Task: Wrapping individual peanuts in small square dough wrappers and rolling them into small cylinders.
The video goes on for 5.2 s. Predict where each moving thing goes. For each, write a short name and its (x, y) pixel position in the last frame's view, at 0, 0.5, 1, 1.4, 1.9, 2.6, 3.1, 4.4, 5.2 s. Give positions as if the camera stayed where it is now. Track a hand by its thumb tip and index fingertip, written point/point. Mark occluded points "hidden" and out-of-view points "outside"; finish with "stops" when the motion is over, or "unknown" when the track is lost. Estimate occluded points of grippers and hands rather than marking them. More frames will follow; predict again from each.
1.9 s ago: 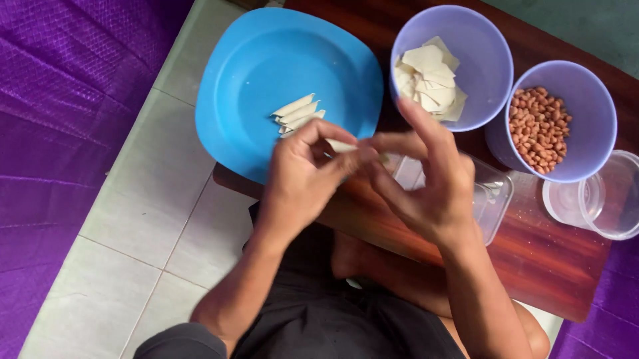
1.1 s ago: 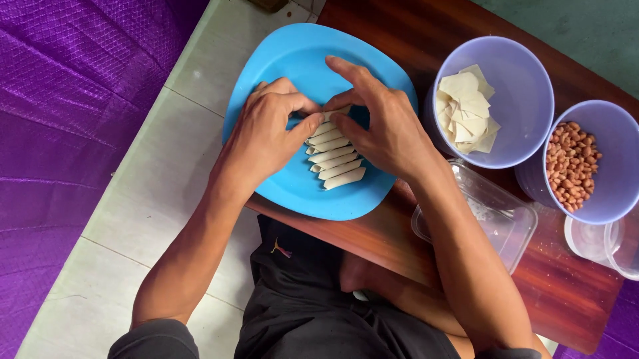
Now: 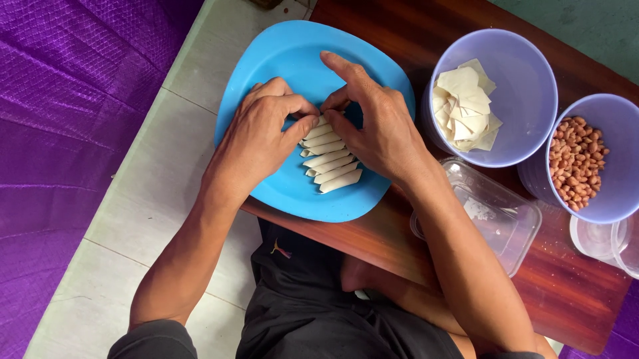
square dough wrapper: hidden hidden hidden hidden hidden hidden hidden (569, 194) (523, 262)
left hand: (312, 122)/(313, 118) (312, 118)/(311, 117) (311, 121)/(311, 119) (311, 119)/(310, 118) (310, 118)/(311, 114) (311, 119)/(307, 117) (434, 119)/(445, 114) (588, 191)/(568, 185) (522, 261)/(523, 224)
right hand: (333, 120)/(324, 55) (332, 118)/(324, 55) (332, 120)/(323, 59) (331, 119)/(322, 58) (332, 118)/(323, 57) (335, 111)/(326, 53) (544, 129)/outside (537, 204)/(637, 168) (533, 274)/(587, 247)

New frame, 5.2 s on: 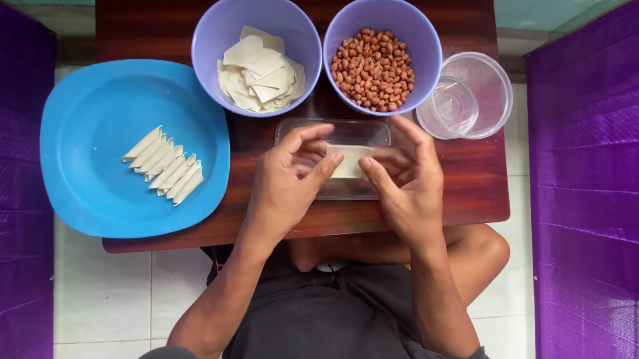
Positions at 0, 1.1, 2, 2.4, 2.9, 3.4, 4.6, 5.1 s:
square dough wrapper: (349, 161) (347, 164) (343, 164) (341, 160) (347, 159) (346, 154) (334, 159) (333, 157)
left hand: (340, 161)/(330, 131) (340, 198)/(337, 158) (335, 204)/(332, 157) (334, 202)/(334, 155) (344, 209)/(341, 158) (335, 204)/(327, 152) (334, 208)/(330, 156) (336, 205)/(324, 152)
right hand: (365, 165)/(393, 118) (352, 207)/(371, 159) (338, 203)/(360, 151) (366, 206)/(395, 155) (362, 201)/(387, 153) (352, 205)/(372, 153) (337, 201)/(353, 146) (336, 197)/(350, 149)

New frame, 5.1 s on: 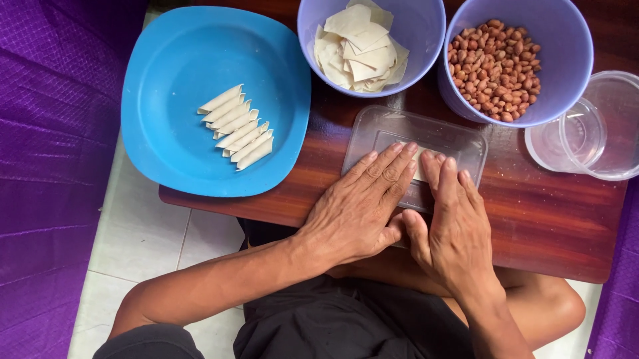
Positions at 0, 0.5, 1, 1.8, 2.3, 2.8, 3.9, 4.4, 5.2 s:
square dough wrapper: (420, 165) (431, 159) (437, 171) (435, 184) stops
left hand: (406, 217)/(412, 156) (401, 216)/(415, 157) (414, 224)/(426, 162) (392, 238)/(377, 164) (388, 233)/(376, 163) (485, 106)/(495, 99) (473, 90)/(461, 94) (467, 84)/(476, 77) (473, 87)/(478, 82)
right hand: (407, 209)/(447, 161) (403, 222)/(445, 170) (426, 218)/(477, 172) (418, 213)/(465, 167) (411, 220)/(459, 170) (579, 113)/(563, 136) (507, 108)/(535, 31) (522, 110)/(570, 2) (495, 112)/(533, 2)

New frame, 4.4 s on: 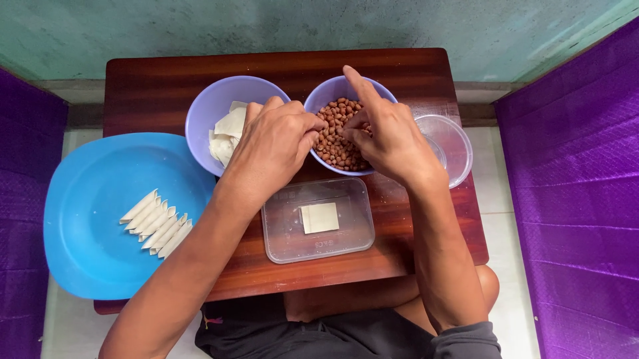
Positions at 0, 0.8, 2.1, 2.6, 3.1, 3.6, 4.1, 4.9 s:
left hand: (314, 133)/(320, 126) (316, 134)/(321, 129) (333, 273)/(323, 216) (336, 275)/(332, 221) (335, 279)/(330, 224) (312, 272)/(302, 223) (326, 270)/(323, 225) (303, 244)/(299, 205)
right hand: (361, 138)/(349, 69) (349, 143)/(332, 72) (360, 229)/(388, 193) (354, 232)/(375, 194) (351, 231)/(370, 190) (351, 228)/(367, 190) (350, 225)/(368, 187) (347, 227)/(352, 197)

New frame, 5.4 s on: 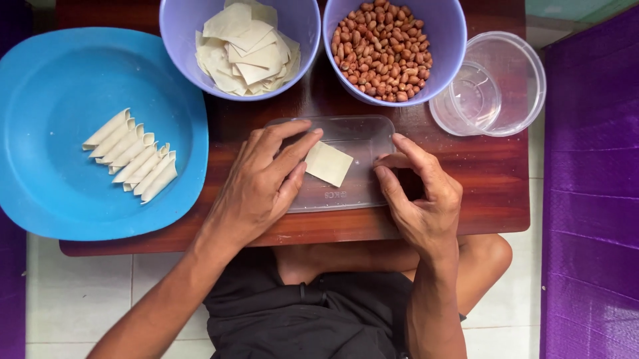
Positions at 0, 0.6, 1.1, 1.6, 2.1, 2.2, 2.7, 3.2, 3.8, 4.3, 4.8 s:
left hand: (300, 167)/(319, 130) (327, 187)/(320, 128) (323, 171)/(324, 140) (333, 176)/(321, 141) (336, 187)/(321, 145) (325, 178)/(332, 145) (329, 182)/(327, 147) (330, 180)/(326, 139) (348, 190)/(345, 141) (327, 208)/(318, 161) (317, 200)/(318, 162)
right hand: (379, 172)/(396, 137) (392, 160)/(401, 130) (380, 168)/(386, 138) (384, 169)/(388, 139) (388, 167)/(398, 135) (388, 168)/(397, 137) (387, 168)/(394, 140) (388, 161)/(389, 137) (386, 168)/(390, 141) stops

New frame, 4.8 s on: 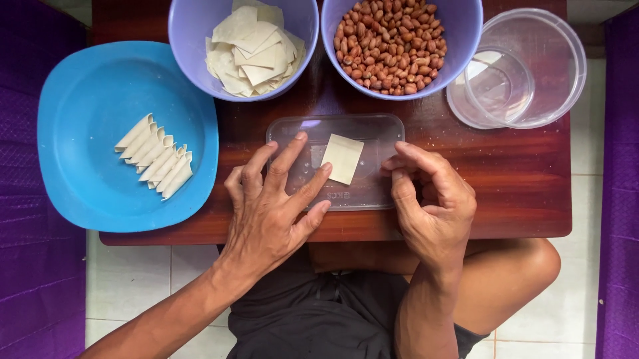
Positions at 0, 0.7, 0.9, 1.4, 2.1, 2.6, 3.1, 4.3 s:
left hand: (328, 203)/(329, 165) (342, 185)/(342, 181) (340, 184)/(336, 182) (337, 182)/(336, 175) (336, 183)/(339, 178) (341, 176)/(334, 175) (343, 172)/(336, 172) (339, 168)/(334, 162)
right hand: (395, 174)/(398, 146) (357, 173)/(356, 152) (346, 175)/(344, 149) (357, 181)/(345, 154) (351, 177)/(351, 138) (357, 172)/(355, 138) (347, 174)/(338, 142) (351, 164)/(343, 134)

